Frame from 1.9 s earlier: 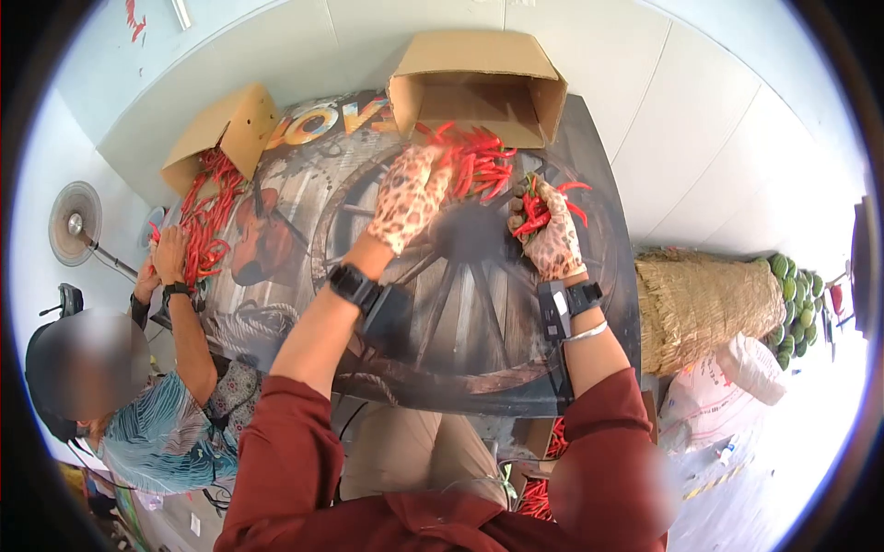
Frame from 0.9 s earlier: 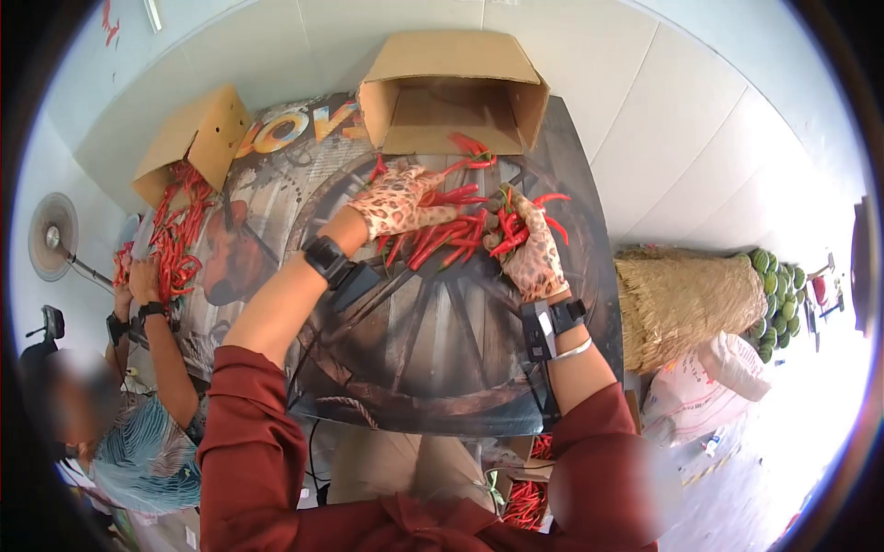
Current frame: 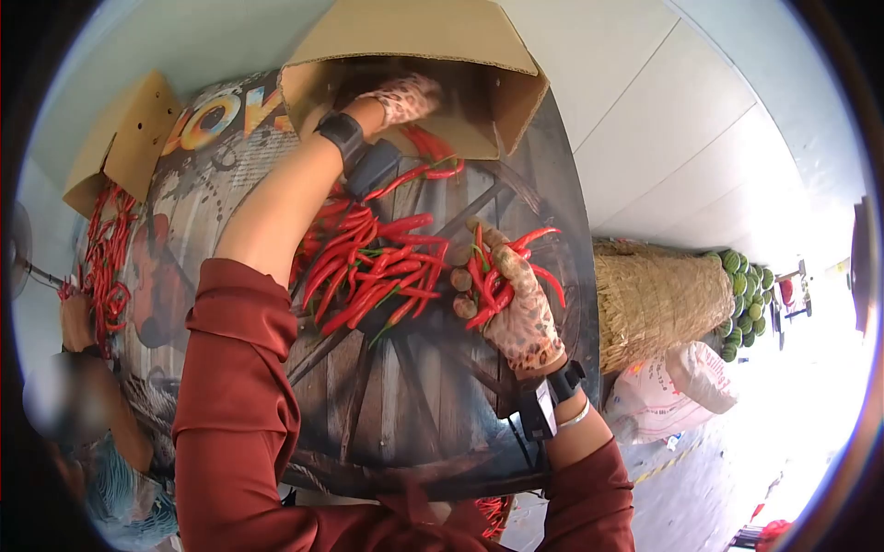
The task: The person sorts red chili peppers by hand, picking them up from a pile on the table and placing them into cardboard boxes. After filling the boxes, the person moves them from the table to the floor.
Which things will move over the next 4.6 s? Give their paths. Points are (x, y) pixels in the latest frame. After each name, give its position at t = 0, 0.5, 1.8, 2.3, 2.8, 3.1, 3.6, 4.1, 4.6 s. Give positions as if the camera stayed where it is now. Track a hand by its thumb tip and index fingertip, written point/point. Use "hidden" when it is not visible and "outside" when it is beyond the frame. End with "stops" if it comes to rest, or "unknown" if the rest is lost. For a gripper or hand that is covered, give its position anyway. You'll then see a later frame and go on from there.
pile of red chili peppers: (366, 262) (386, 263) (349, 220) stops
left hand: (420, 113)/(432, 96) (432, 222)/(437, 211) (362, 326)/(356, 297) (350, 309)/(340, 277) (344, 296)/(347, 274) (400, 339)/(393, 285) (396, 344)/(395, 302) (395, 346)/(392, 305) (394, 361)/(384, 306)

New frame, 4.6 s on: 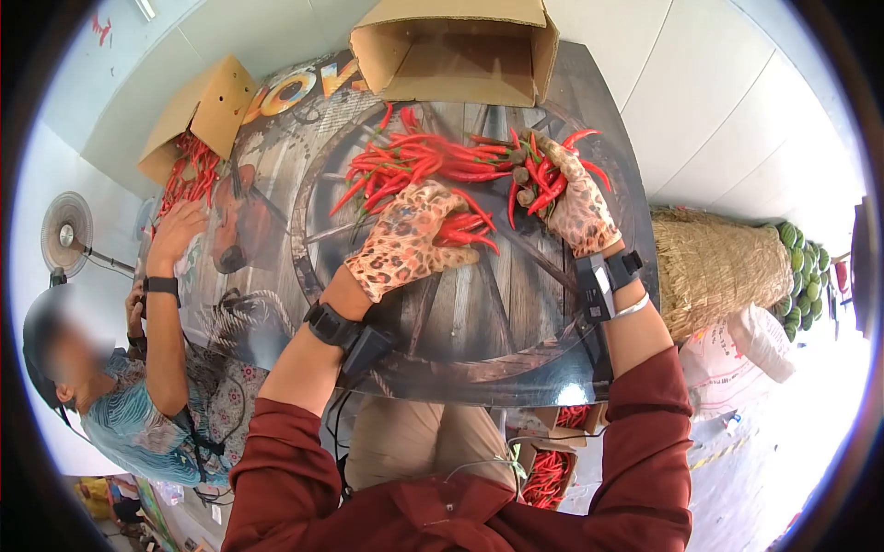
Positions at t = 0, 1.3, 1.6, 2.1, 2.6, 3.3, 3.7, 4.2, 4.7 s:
bunch of red chili peppers: hidden (544, 180) (545, 181) (544, 181) (487, 224) (471, 234) (476, 224) (485, 196) (494, 204)
handful of red chili peppers: (464, 228) (456, 224) (457, 224) (454, 207) (428, 186) (452, 187) (461, 175) hidden hidden
left hand: (465, 250)/(456, 201) (447, 240)/(470, 193) (446, 244)/(468, 188) (440, 228)/(455, 182) (445, 197)/(447, 161) (466, 195)/(457, 159) (464, 195)/(454, 149) (495, 226)/(463, 152) (484, 223)/(469, 158)

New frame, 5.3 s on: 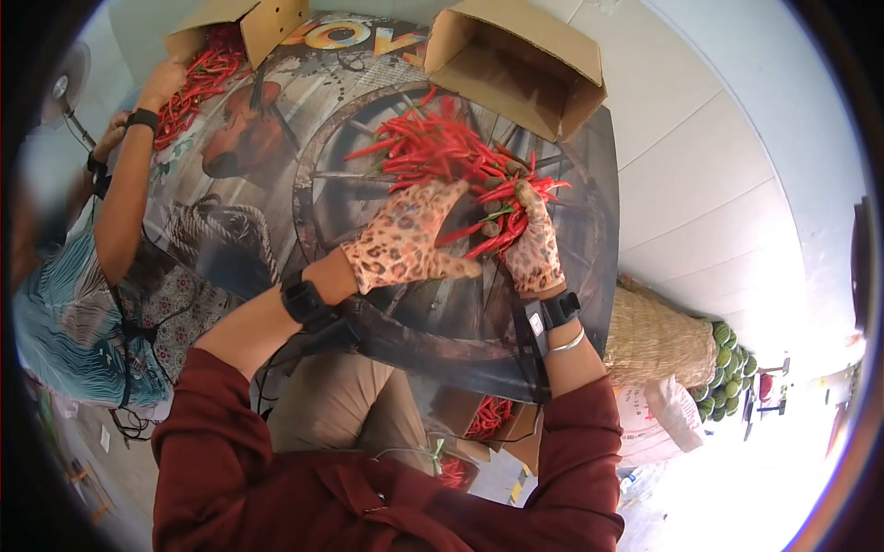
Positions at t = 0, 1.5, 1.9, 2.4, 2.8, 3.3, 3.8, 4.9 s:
bunch of red chili peppers: (510, 214) (495, 416) hidden hidden hidden hidden hidden hidden
bunch of red chili peppers: hidden (450, 220) (468, 226) (483, 223) (459, 176) (429, 178) (454, 178) (432, 201)
left hand: (471, 262)/(460, 184) (432, 238)/(454, 224) (464, 247)/(460, 231) (475, 239)/(477, 222) (453, 201)/(465, 180) (425, 135)/(445, 154) (439, 151)/(448, 168) (446, 162)/(460, 155)
right hand: (527, 184)/(508, 169) (485, 431)/(492, 426) (501, 428)/(504, 424) (519, 394)/(508, 383) (520, 240)/(532, 229) (478, 146)/(486, 142) (476, 188)/(496, 136) (434, 188)/(446, 158)

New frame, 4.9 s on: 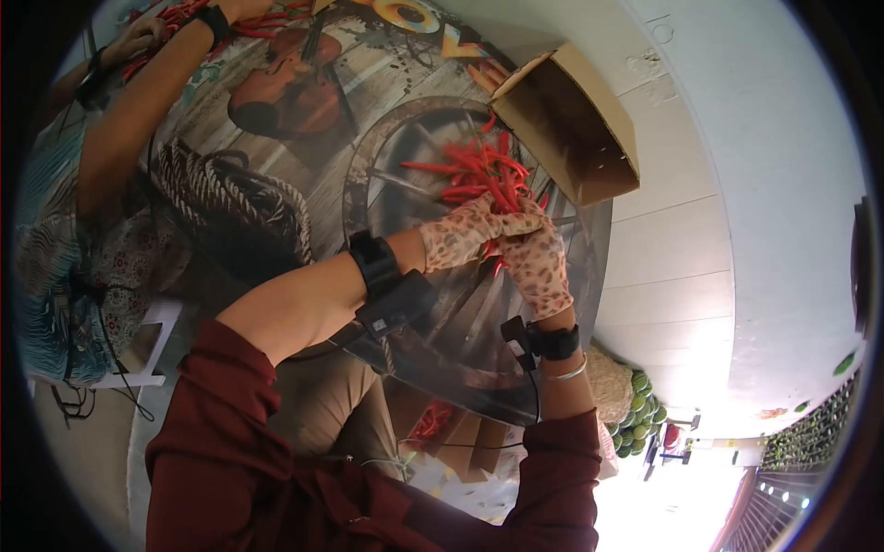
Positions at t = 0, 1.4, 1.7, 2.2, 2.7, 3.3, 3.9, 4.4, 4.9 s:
bunch of red chili peppers: (495, 243) (490, 246) (490, 246) (491, 248) (492, 253) (522, 237) (579, 414) (490, 453) (453, 421)
left hand: (528, 218)/(534, 212) (510, 200)/(520, 206) (509, 201)/(516, 208) (509, 204)/(514, 205) (512, 205)/(524, 203) (493, 233)/(529, 206) (518, 213)/(533, 224) (471, 411)/(525, 372) (473, 406)/(526, 370)
right hand: (499, 231)/(512, 205) (514, 236)/(527, 229) (539, 211)/(551, 208) (534, 231)/(540, 226) (504, 231)/(502, 211) (510, 230)/(514, 207) (578, 412)/(576, 397) (481, 451)/(487, 446) (454, 420)/(469, 418)

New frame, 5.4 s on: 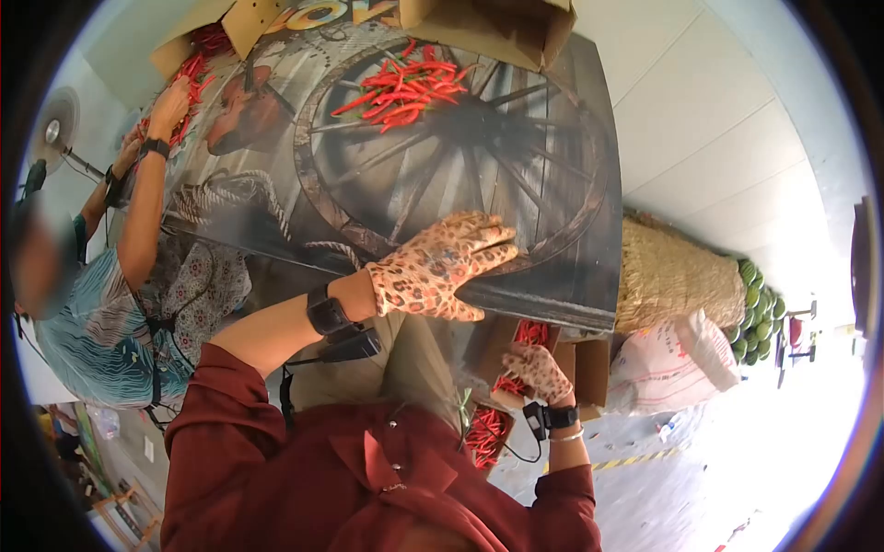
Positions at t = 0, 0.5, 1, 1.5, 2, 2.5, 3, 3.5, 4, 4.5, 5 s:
pile of red chili peppers: (409, 87) (409, 87) (409, 87) (429, 90) (443, 93) (446, 76) stops
bunch of red chili peppers: hidden hidden hidden hidden hidden (398, 123) (393, 123) (389, 120) (401, 105) (410, 103) (415, 93)
left hand: (478, 310)/(515, 246) (478, 314)/(510, 249) (444, 151)/(464, 134) (444, 51)/(423, 37) (437, 78)/(436, 49) (404, 138)/(413, 111) (393, 134)/(400, 105) (386, 133)/(393, 76) (394, 125)/(408, 69) (402, 121)/(422, 82) (404, 113)/(407, 77)
right hand: (509, 369)/(503, 362) (533, 127)/(518, 151) (520, 90)/(498, 95) (517, 89)/(489, 85) (524, 88)/(501, 83) (514, 86)/(493, 81) stops

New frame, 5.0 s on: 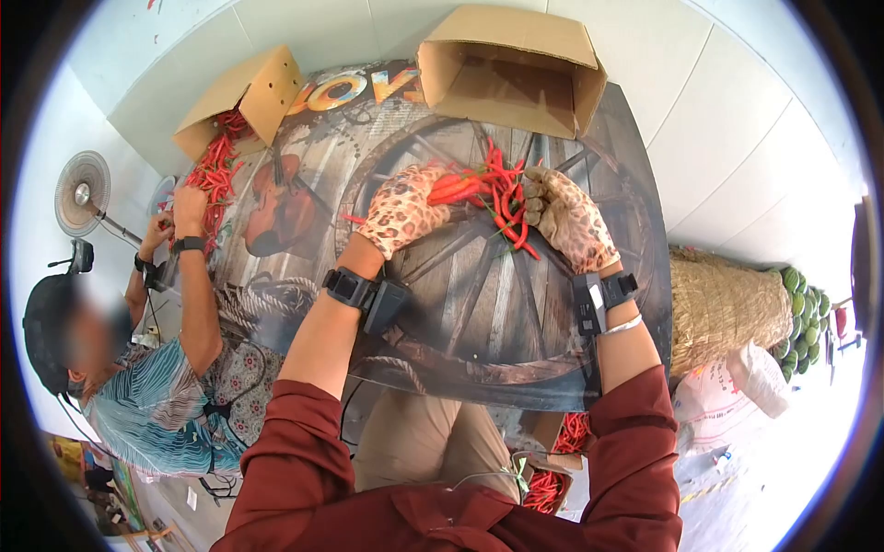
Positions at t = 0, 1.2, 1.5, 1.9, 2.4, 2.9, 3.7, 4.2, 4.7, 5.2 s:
bunch of red chili peppers: (453, 189) (468, 171) (516, 200) (514, 220) (521, 214) (524, 219) (592, 193) (585, 188) stops
small bunch of red chili peppers: hidden hidden hidden hidden hidden hidden (463, 280) (377, 219) (433, 201) (454, 190)
left hand: (445, 213)/(443, 171) (460, 195)/(459, 157) (499, 231)/(508, 173) (516, 249)/(520, 179) (507, 234)/(519, 180) (487, 223)/(502, 184) (444, 290)/(442, 265) (364, 229)/(358, 207) (421, 215)/(412, 190) (443, 206)/(435, 173)
right hand: (550, 180)/(529, 174) (499, 212)/(487, 174) (498, 215)/(481, 190) (510, 210)/(493, 190) (514, 206)/(503, 189) (525, 201)/(511, 186) (600, 178)/(588, 166) (593, 177)/(581, 166) stops

